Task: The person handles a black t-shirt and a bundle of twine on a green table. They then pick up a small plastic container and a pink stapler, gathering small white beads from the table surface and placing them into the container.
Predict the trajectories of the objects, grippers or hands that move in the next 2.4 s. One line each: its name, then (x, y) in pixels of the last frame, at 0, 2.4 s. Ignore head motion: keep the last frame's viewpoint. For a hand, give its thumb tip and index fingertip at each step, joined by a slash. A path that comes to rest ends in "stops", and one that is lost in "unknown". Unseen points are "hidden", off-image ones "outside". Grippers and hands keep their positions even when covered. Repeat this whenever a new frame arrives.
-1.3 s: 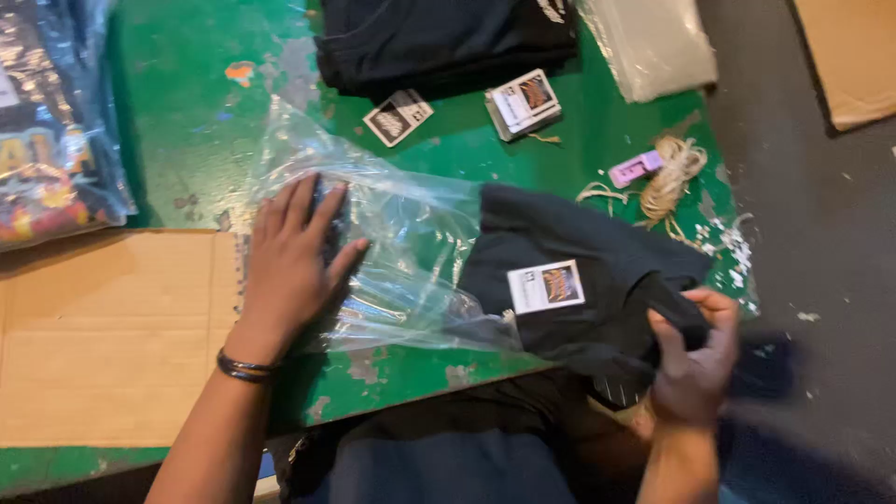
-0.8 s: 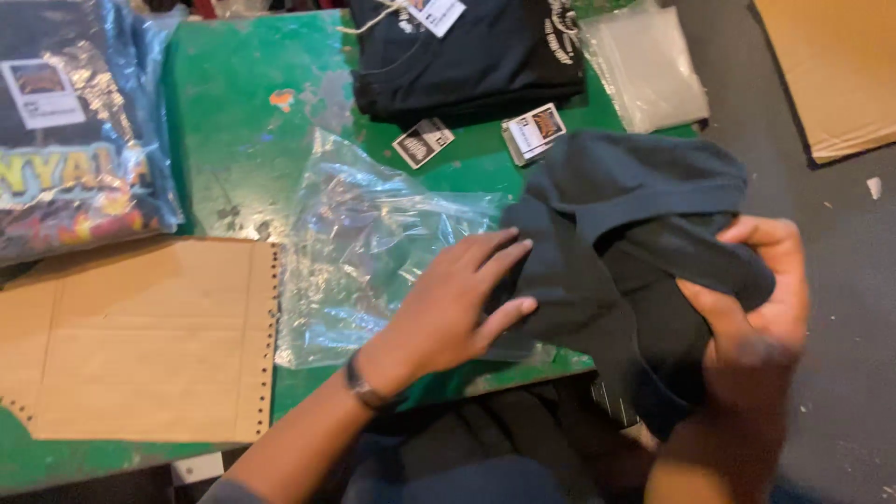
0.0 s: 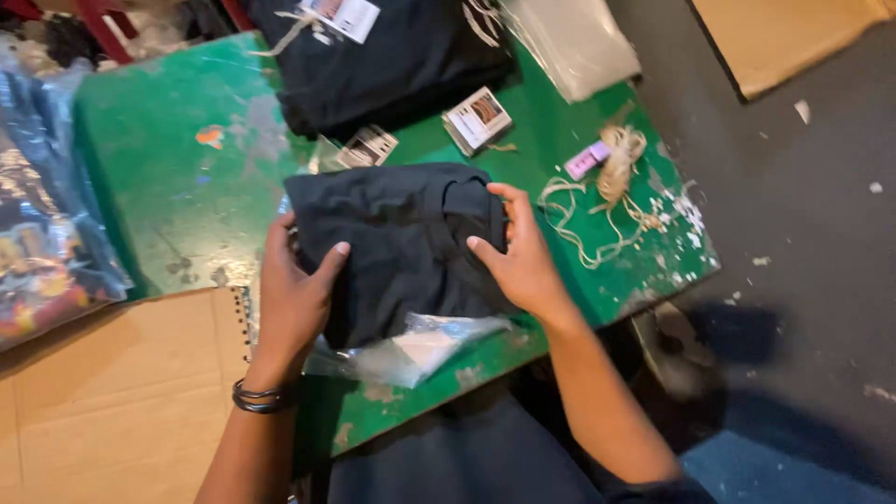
plain black t-shirt: (399, 249) (407, 183)
left hand: (343, 244)/(305, 208) (335, 171)/(329, 195)

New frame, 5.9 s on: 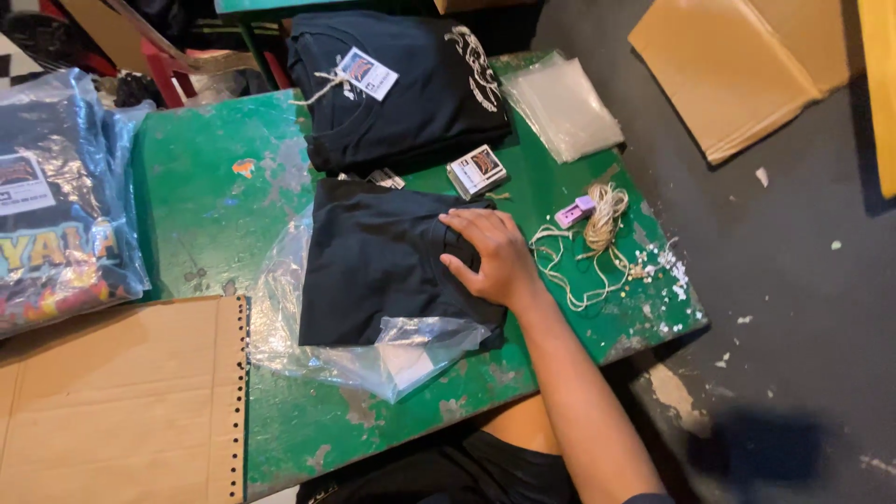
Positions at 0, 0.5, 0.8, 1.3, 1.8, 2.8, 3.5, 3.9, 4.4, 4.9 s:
bundle of twine: (605, 217) (605, 217) (605, 217) (602, 210) (605, 210) (602, 227) (579, 174) (554, 207) (488, 188) (533, 194)
small white bead-like bits: (664, 269) (664, 269) (664, 269) (664, 269) (646, 266) (637, 261) (652, 263) stops
right hand: (439, 259)/(440, 220) (484, 239)/(488, 205) (627, 272)/(642, 252) (674, 287)/(711, 267) (658, 270)/(690, 252) (635, 249)/(669, 220) (560, 247)/(554, 227) (604, 210)/(599, 202) (588, 230)/(585, 225) (510, 239)/(545, 179)

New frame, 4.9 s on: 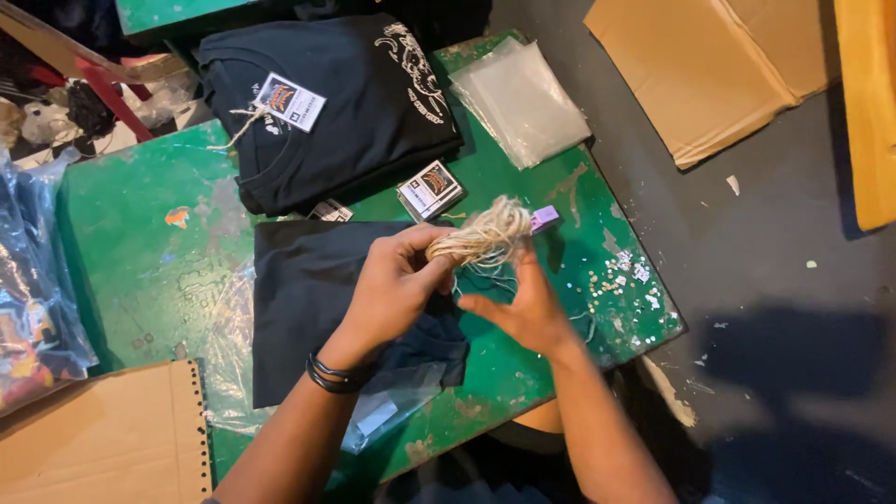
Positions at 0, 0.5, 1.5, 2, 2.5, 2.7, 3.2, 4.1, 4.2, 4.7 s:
bundle of twine: (483, 235) (403, 202) (467, 296) (424, 253) (414, 262) (431, 294) (440, 325) (465, 258) (488, 313) (717, 46)
left hand: (456, 257)/(469, 247) (399, 231)/(405, 225) (418, 285)/(442, 272) (393, 264)/(413, 253) (375, 277)/(396, 266) (395, 288)/(410, 274) (404, 302)/(427, 290) (422, 275)/(450, 263) (444, 288)/(475, 281) (653, 96)/(677, 55)
right hand: (460, 291)/(494, 218) (491, 274)/(484, 274) (471, 174)/(469, 173) (438, 275)/(429, 267) (430, 294)/(427, 296) (433, 240)/(424, 258) (428, 278)/(441, 291) (464, 285)/(461, 285) (487, 267)/(482, 269) (672, 82)/(681, 108)

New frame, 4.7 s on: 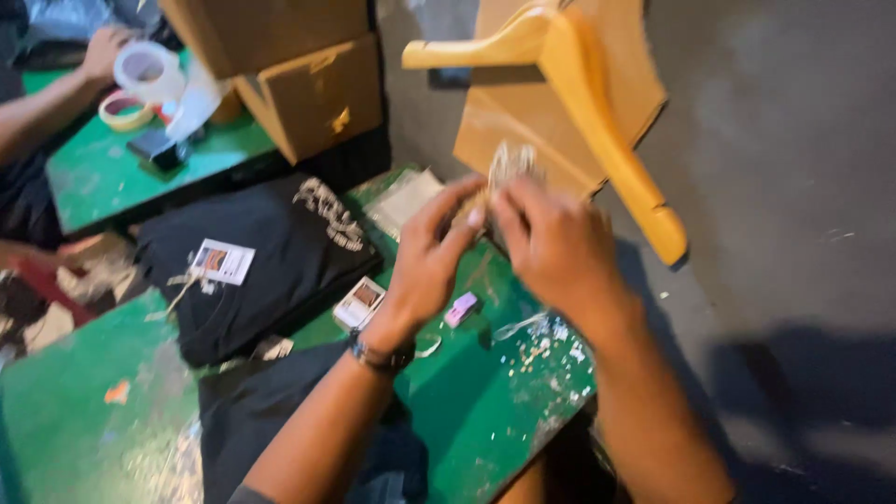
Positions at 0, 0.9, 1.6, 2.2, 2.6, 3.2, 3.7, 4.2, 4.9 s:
bundle of twine: (510, 175) outside outside hidden hidden hidden hidden hidden hidden
pink stapler-like punch: (461, 309) (461, 309) (461, 309) (461, 309) (461, 309) (461, 309) (456, 336) (450, 356) (437, 344)
left hand: (482, 212)/(492, 183) outside (517, 21)/outside (514, 341)/(508, 323) (524, 370)/(521, 339) (466, 327)/(447, 304) (464, 347)/(453, 343) (465, 357)/(458, 347) (448, 346)/(438, 330)
right hand: (491, 201)/(508, 213) outside (578, 108)/(602, 58) (540, 341)/(537, 334) (540, 370)/(567, 339) (535, 345)/(555, 307) (481, 341)/(481, 322) (475, 347)/(464, 338) (486, 345)/(478, 337)

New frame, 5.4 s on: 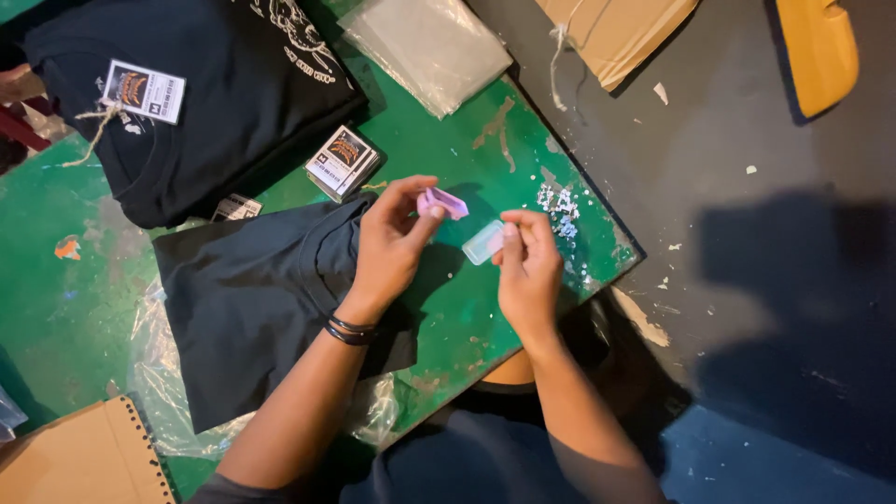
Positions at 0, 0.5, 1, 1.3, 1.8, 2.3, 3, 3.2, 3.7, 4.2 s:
pink stapler-like punch: (442, 204) (459, 179) stops
small clear plastic container: (484, 242) (498, 261) (446, 275) (424, 303) (459, 288) (451, 279) stops
small white bead-like bits: (559, 210) (559, 210) (559, 210) (559, 210) (549, 214) (519, 228) (529, 246) (517, 263) (524, 253) (506, 248)
left hand: (443, 213)/(437, 184) (460, 182)/(449, 167) (448, 289)/(445, 277) (424, 312)/(424, 276) (454, 279)/(449, 267) (445, 271)/(445, 255) stops
right hand: (513, 227)/(505, 218) (519, 242)/(510, 238) (473, 260)/(462, 251) (479, 295)/(460, 288) (569, 214)/(587, 176) (543, 218)/(553, 169) (560, 218)/(509, 221) (526, 235)/(487, 243) (581, 235)/(562, 203) (569, 226)/(543, 191)

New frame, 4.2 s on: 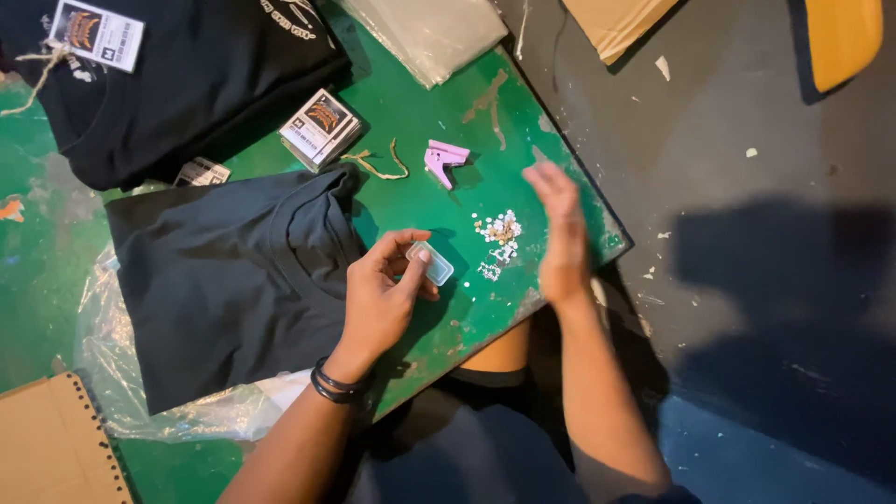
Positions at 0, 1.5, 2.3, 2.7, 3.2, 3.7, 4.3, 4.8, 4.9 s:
small clear plastic container: (430, 263) (433, 265) (436, 265) (436, 261) (433, 267) (447, 266) (425, 239) stops
small white bead-like bits: (500, 231) (500, 231) (500, 231) (500, 231) (500, 231) (500, 231) (500, 231) (463, 245) (463, 248)
clump of white paper scraps: (494, 265) (497, 265) (440, 254) (435, 257) (428, 269) (504, 232) (539, 195) stops
left hand: (423, 256)/(427, 238) (420, 255)/(426, 237) (435, 268)/(432, 244) (432, 268)/(425, 246) (434, 268)/(425, 252) (440, 270)/(435, 254) (415, 245)/(407, 229) stops
right hand: (557, 207)/(531, 170) (491, 273)/(500, 263) (441, 260)/(447, 247) (441, 262)/(443, 255) (433, 270)/(434, 267) (514, 233)/(513, 231) (540, 222)/(531, 197) (460, 257)/(451, 210) (475, 261)/(449, 230)

